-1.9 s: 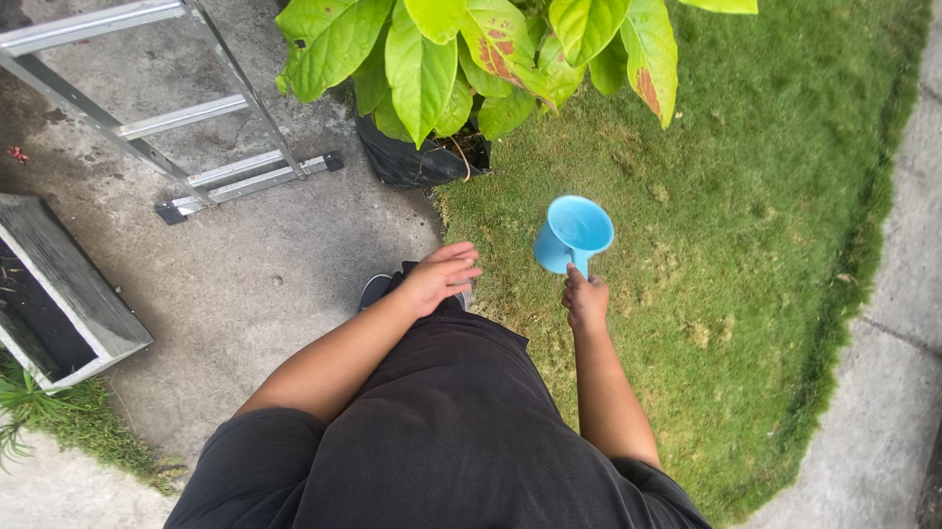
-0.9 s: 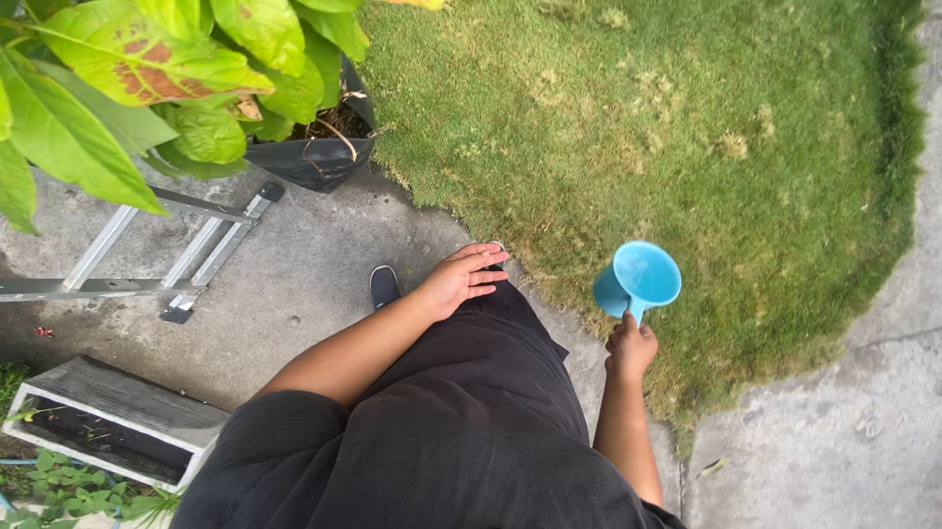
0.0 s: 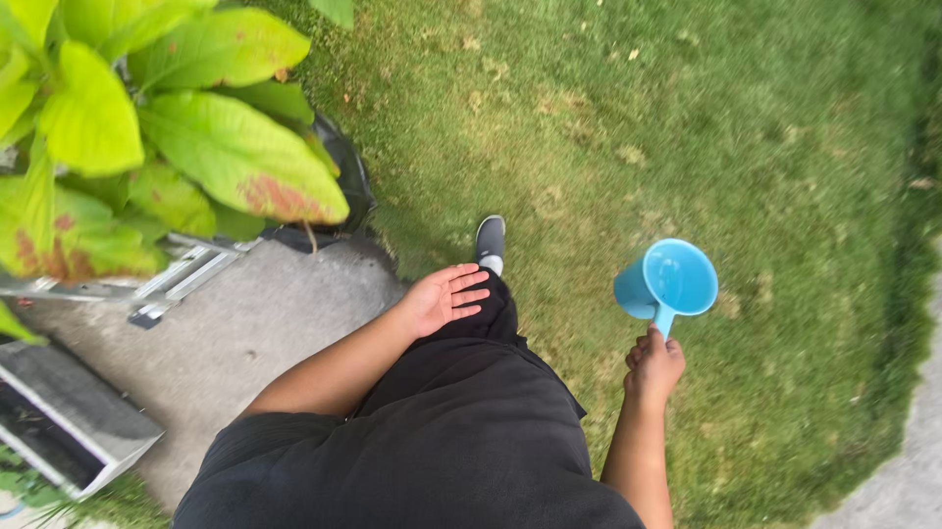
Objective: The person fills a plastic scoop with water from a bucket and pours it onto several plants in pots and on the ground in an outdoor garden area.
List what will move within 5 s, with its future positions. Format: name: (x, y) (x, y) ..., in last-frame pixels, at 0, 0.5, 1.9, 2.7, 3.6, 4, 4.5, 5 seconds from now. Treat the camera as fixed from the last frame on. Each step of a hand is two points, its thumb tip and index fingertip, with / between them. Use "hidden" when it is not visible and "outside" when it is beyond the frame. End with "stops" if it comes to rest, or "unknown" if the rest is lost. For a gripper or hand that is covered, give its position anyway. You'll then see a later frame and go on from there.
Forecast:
blue plastic water scoop: (671, 284) (738, 57) outside outside outside outside outside outside
left hand: (457, 267)/(477, 268) (544, 85)/(563, 88) outside outside outside outside outside outside
right hand: (654, 326)/(655, 338) (717, 138)/(720, 144) outside outside outside outside outside outside

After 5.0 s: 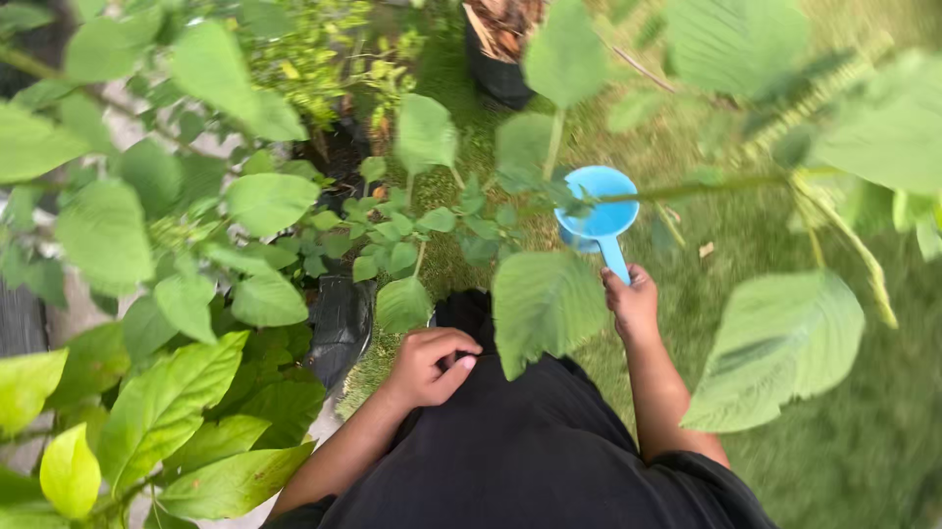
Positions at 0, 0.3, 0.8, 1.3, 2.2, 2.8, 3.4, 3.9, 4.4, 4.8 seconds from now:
blue plastic water scoop: (598, 209) (657, 237) (780, 273) (941, 329) outside outside outside outside outside outside
left hand: (469, 355)/(472, 349) (518, 354)/(531, 333) (650, 293)/(640, 274) (813, 307)/(809, 299) (893, 66)/(878, 62) (876, 30)/(855, 28) (789, 43)/(763, 49) (722, 24)/(698, 30) (715, 83)/(694, 90) (724, 57)/(701, 65)
right hand: (606, 268)/(609, 270) (664, 314)/(670, 300) (777, 341)/(780, 341) (906, 371)/(902, 372) outside outside outside outside outside outside

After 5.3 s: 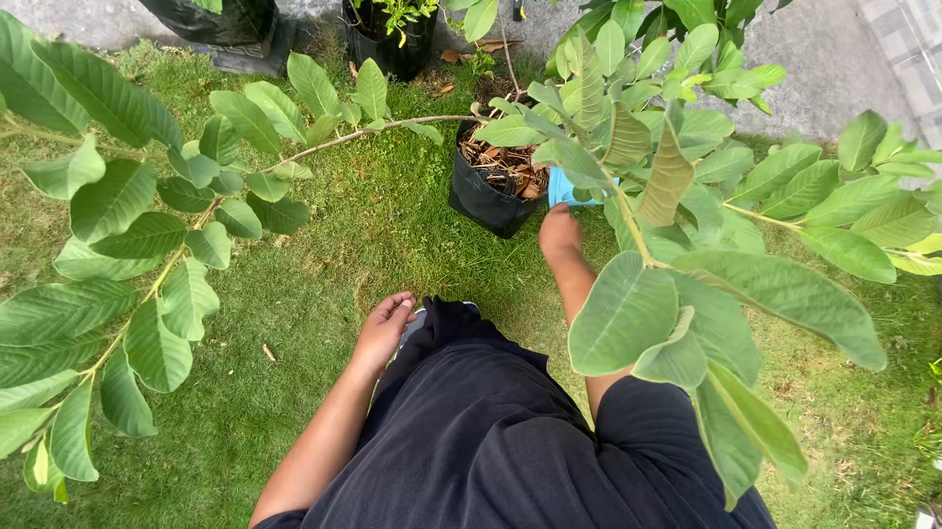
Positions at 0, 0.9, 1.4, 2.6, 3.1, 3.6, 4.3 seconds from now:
blue plastic water scoop: (571, 187) (508, 243) (315, 316) outside outside outside outside
left hand: (408, 304)/(411, 294) (422, 297)/(425, 291) (459, 348)/(459, 327) outside/(138, 482) outside outside outside
right hand: (556, 216)/(560, 215) (521, 273)/(523, 274) (409, 330)/(411, 327) outside outside outside outside

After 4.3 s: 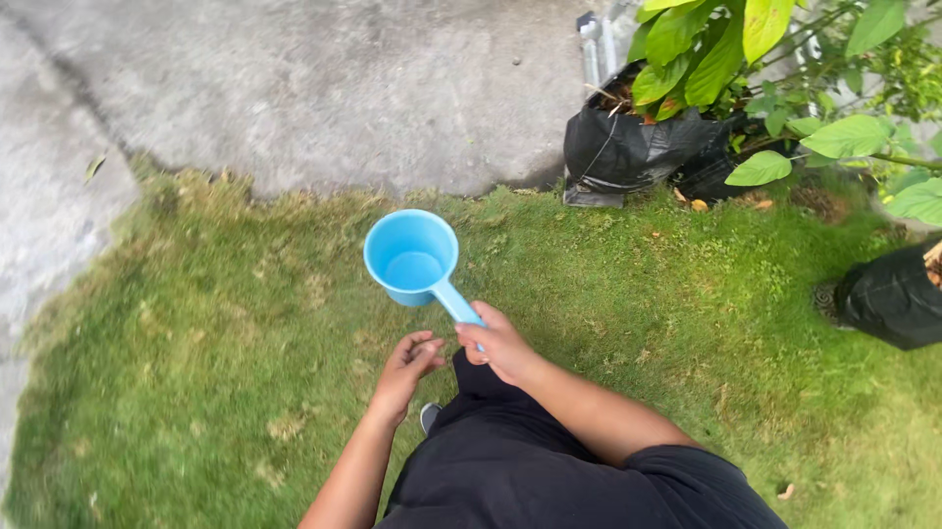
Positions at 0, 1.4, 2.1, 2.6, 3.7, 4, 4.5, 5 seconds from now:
blue plastic water scoop: (411, 259) outside outside outside outside outside outside outside
left hand: (435, 351)/(435, 334) outside outside outside outside outside outside outside
right hand: (459, 327)/(464, 323) outside outside outside outside outside outside outside

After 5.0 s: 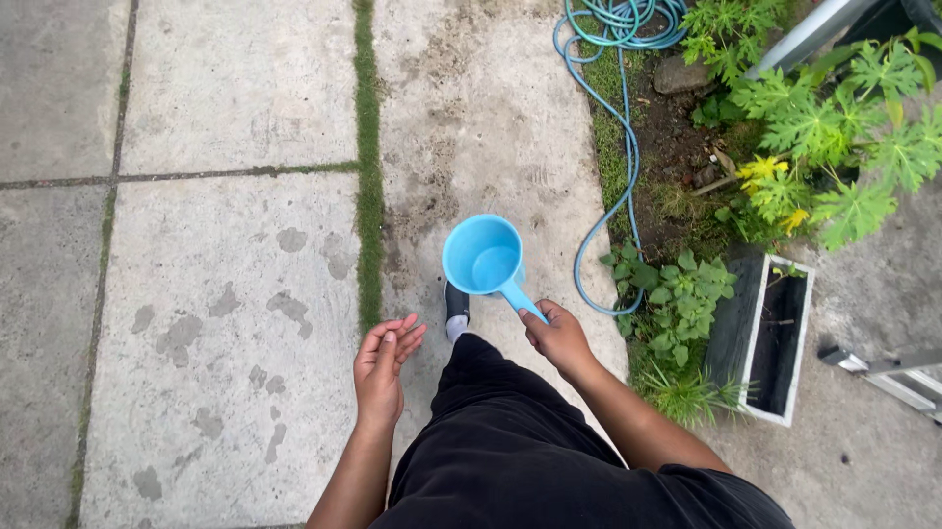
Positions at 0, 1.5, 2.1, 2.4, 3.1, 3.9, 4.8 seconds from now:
blue plastic water scoop: (483, 259) outside outside outside outside outside outside
left hand: (388, 335)/(401, 325) outside outside outside outside outside outside
right hand: (522, 312)/(528, 325) outside outside outside outside outside outside

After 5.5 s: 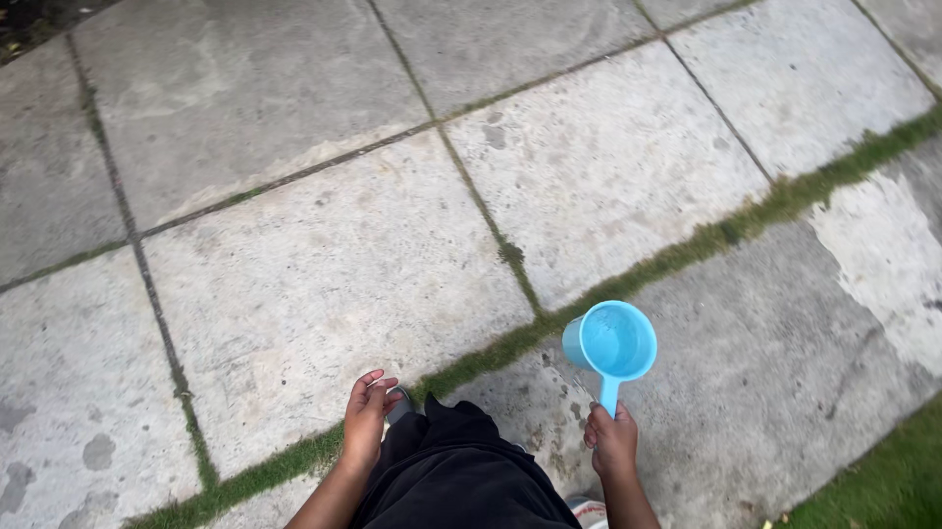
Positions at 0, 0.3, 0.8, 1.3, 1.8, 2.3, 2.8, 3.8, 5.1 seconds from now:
blue plastic water scoop: (612, 342) (523, 239) (406, 128) (332, 43) outside outside outside outside outside
left hand: (381, 382)/(383, 371) (285, 352)/(292, 341) (211, 262)/(219, 258) (154, 125)/(161, 124) (102, 25)/(110, 31) outside outside outside outside
right hand: (593, 405)/(598, 408) (519, 303)/(524, 305) (420, 184)/(423, 185) (351, 90)/(356, 90) (292, 3)/(293, 5) outside outside outside outside

